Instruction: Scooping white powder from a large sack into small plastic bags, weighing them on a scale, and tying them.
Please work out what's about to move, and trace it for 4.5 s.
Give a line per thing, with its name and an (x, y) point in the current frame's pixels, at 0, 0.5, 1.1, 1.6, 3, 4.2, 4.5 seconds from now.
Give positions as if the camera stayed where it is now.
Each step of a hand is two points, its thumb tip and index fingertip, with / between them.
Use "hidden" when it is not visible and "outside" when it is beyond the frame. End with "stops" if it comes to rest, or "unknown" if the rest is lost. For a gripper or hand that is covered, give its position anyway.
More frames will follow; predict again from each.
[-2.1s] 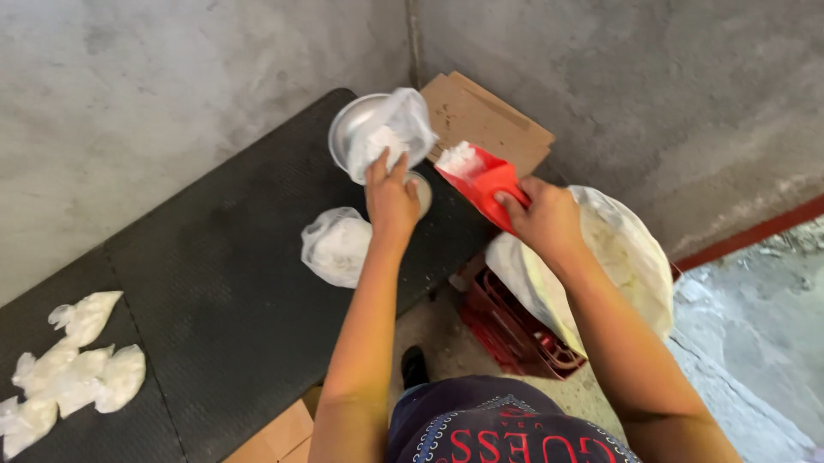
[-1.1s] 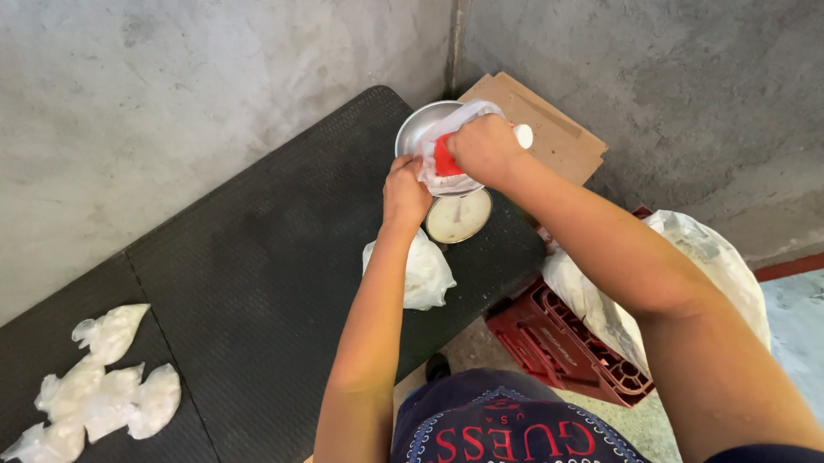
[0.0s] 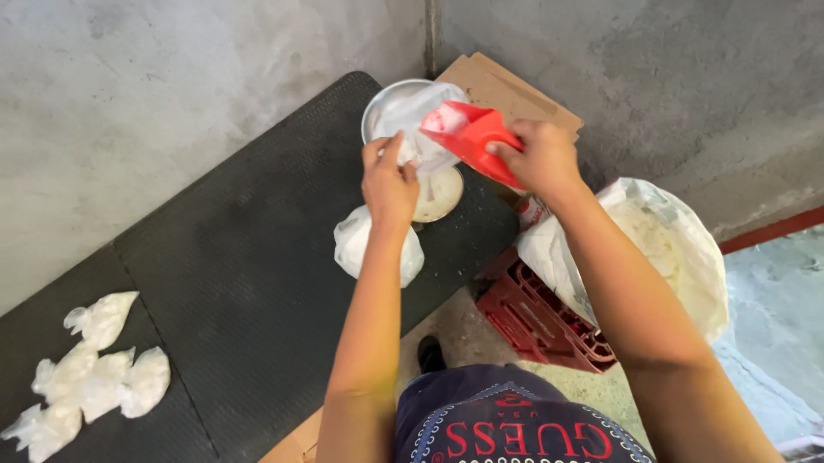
red plastic scoop: (474, 139) (656, 224) (657, 285) (636, 314) (599, 295) (643, 297) (634, 294)
left hand: (409, 167)/(398, 134) (563, 214)/(564, 184) (589, 274)/(577, 236) (585, 273)/(579, 240) (571, 252)/(575, 246) (581, 261)/(581, 243) (584, 262)/(584, 232)
right hand: (490, 150)/(503, 143) (681, 241)/(685, 249) (668, 302)/(672, 297) (648, 315)/(659, 313) (620, 289)/(613, 295) (650, 307)/(666, 316) (644, 305)/(656, 316)

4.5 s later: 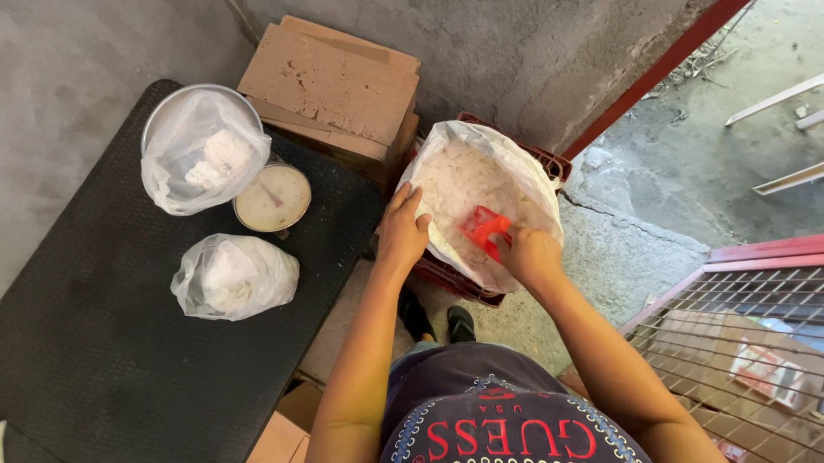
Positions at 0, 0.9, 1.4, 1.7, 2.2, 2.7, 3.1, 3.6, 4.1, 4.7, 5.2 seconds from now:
red plastic scoop: (485, 229) (494, 221) (473, 231) (469, 219) (483, 224) (440, 230) (282, 178) (199, 146) (163, 142) (259, 126) (489, 173)
open clear plastic bag of powder: (205, 153) (205, 153) (205, 153) (205, 153) (205, 153) (205, 153) (205, 153) (202, 150) (187, 148) (197, 152) (197, 152)
left hand: (427, 219)/(418, 190) (427, 223)/(416, 192) (429, 224)/(416, 193) (427, 225)/(415, 193) (431, 223)/(416, 191) (377, 228)/(354, 200) (214, 213)/(173, 185) (200, 194)/(168, 173) (184, 185)/(161, 164) (194, 160)/(160, 125) (405, 173)/(392, 138)
right hand: (495, 237)/(511, 241) (501, 232)/(518, 237) (484, 238)/(499, 244) (476, 225)/(490, 228) (495, 233)/(508, 234) (460, 240)/(472, 236) (303, 179)/(325, 171) (210, 153)/(229, 141) (194, 157)/(203, 158) (278, 125)/(303, 112) (512, 181)/(522, 183)

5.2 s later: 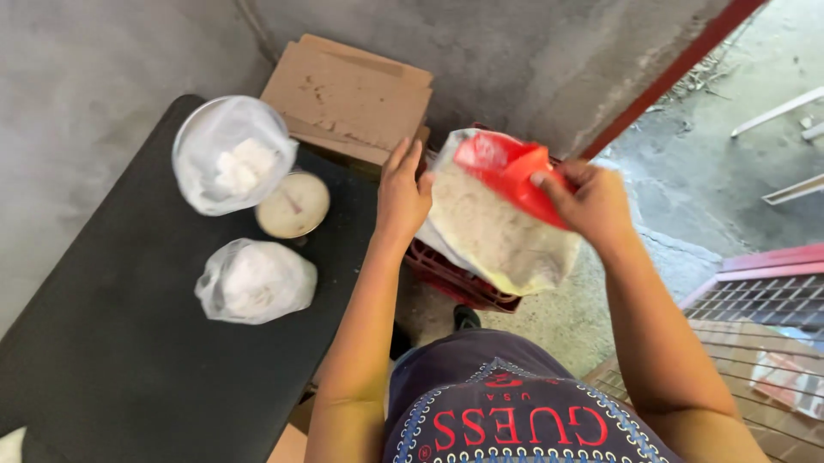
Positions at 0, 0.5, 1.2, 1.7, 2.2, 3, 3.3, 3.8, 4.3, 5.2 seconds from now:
red plastic scoop: (515, 174) (522, 213) (509, 214) (491, 213) (500, 215) (339, 167) (236, 153) (215, 155) (255, 151) (504, 257)
open clear plastic bag of powder: (236, 156) (236, 156) (236, 156) (236, 156) (236, 156) (236, 156) (216, 159) (214, 164) (193, 168) (258, 158)
left hand: (431, 176)/(418, 142) (459, 205)/(441, 175) (461, 217)/(439, 185) (454, 219)/(435, 186) (452, 219)/(435, 188) (269, 202)/(243, 167) (217, 214)/(176, 187) (211, 210)/(182, 189) (218, 212)/(186, 187) (472, 260)/(463, 238)
right hand: (539, 180)/(548, 182) (529, 228)/(545, 229) (518, 223)/(531, 226) (500, 222)/(514, 225) (514, 227)/(526, 225) (368, 169)/(379, 161) (253, 156)/(277, 142) (246, 153)/(252, 150) (268, 145)/(292, 134) (518, 237)/(517, 248)

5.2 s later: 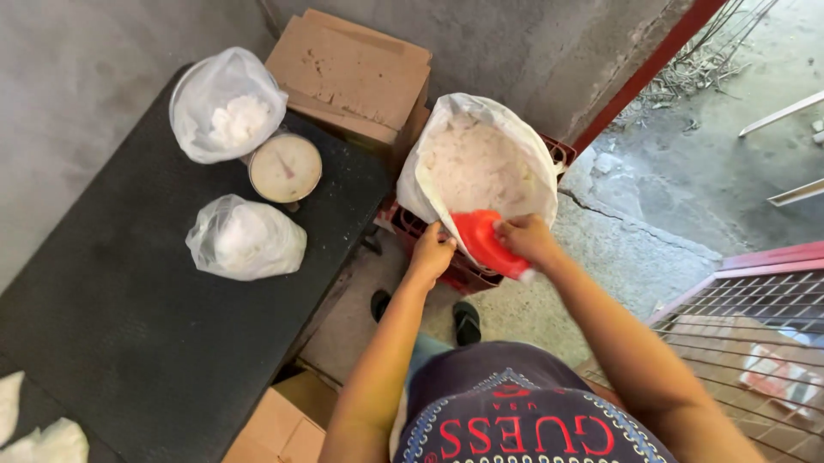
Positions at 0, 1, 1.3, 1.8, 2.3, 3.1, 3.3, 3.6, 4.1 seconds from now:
red plastic scoop: (487, 239) (513, 227) (504, 239) (481, 237) (489, 205) (470, 193) (467, 195) (471, 197) (456, 185)
left hand: (454, 241)/(448, 220) (462, 235)/(446, 205) (450, 224)/(438, 194) (442, 219)/(431, 189) (438, 223)/(422, 198) (438, 216)/(415, 188) (437, 215)/(414, 188) (435, 213)/(411, 187) (397, 203)/(368, 178)
right hand: (501, 220)/(500, 232) (515, 220)/(525, 213) (513, 231)/(520, 225) (487, 231)/(495, 225) (499, 213)/(515, 209) (480, 204)/(492, 203) (478, 206)/(491, 201) (486, 208)/(498, 202) (478, 189)/(488, 187)

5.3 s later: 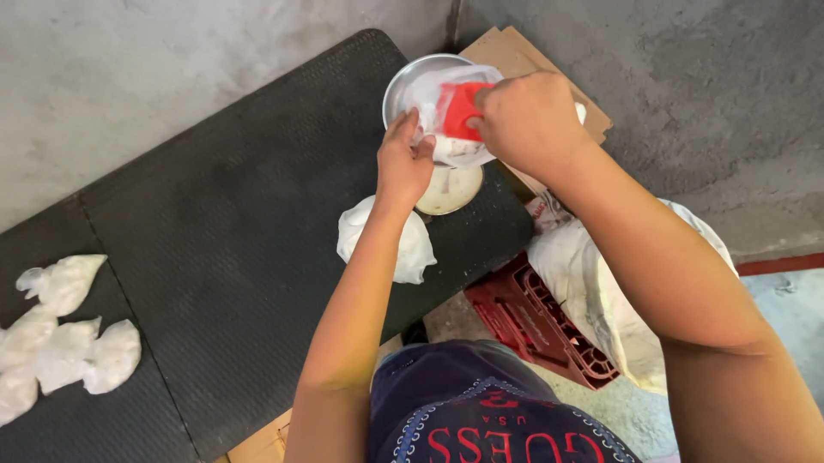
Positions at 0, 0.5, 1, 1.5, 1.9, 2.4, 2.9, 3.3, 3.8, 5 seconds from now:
red plastic scoop: (465, 111) (492, 110) (581, 172) (755, 305) (694, 342) (653, 322) (645, 314) (670, 321) (704, 306) (520, 102)
open clear plastic bag of powder: (443, 118) (452, 114) (457, 109) (457, 109) (457, 109) (457, 109) (457, 109) (457, 109) (457, 109) (454, 118)
left hand: (428, 137)/(415, 107) (426, 138)/(414, 108) (493, 187)/(476, 144) (623, 278)/(616, 239) (615, 308)/(604, 271) (622, 310)/(609, 272) (619, 312)/(608, 274) (613, 311)/(603, 275) (609, 285)/(605, 246) (440, 160)/(423, 125)
right hand: (475, 126)/(497, 115) (514, 117)/(528, 110) (615, 178)/(623, 184) (785, 320)/(780, 326) (706, 359)/(717, 363) (659, 339)/(670, 340) (652, 328)/(663, 332) (686, 336)/(696, 337) (730, 328)/(737, 324) (541, 111)/(563, 106)

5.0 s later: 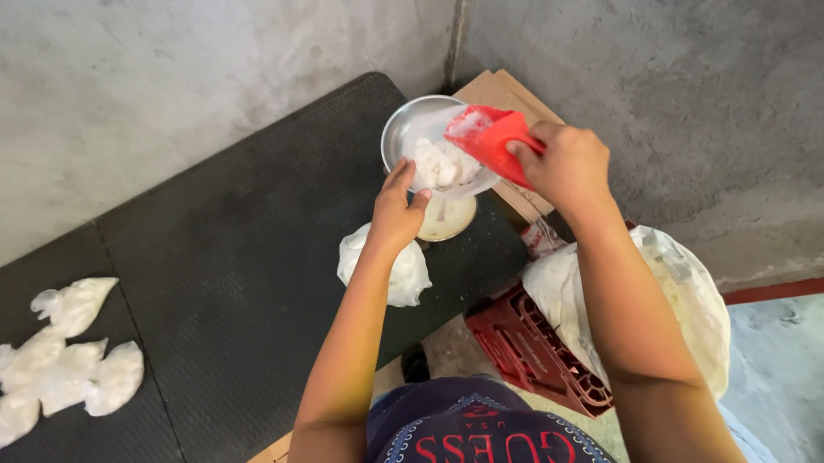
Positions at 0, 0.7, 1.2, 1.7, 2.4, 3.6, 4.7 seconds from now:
red plastic scoop: (494, 140) (682, 281) (661, 346) (631, 312) (663, 341) (493, 158) (639, 360)
open clear plastic bag of powder: (440, 154) (447, 152) (447, 152) (447, 152) (447, 152) (437, 149) (462, 162)
left hand: (427, 191)/(412, 161) (580, 277)/(574, 244) (584, 325)/(573, 291) (590, 336)/(579, 299) (597, 327)/(587, 289) (440, 202)/(426, 167) (591, 325)/(581, 287)
right hand: (513, 148)/(533, 144) (716, 291)/(716, 297) (676, 364)/(689, 364) (638, 330)/(652, 331) (679, 366)/(690, 363) (503, 169)/(520, 164) (653, 357)/(663, 346)

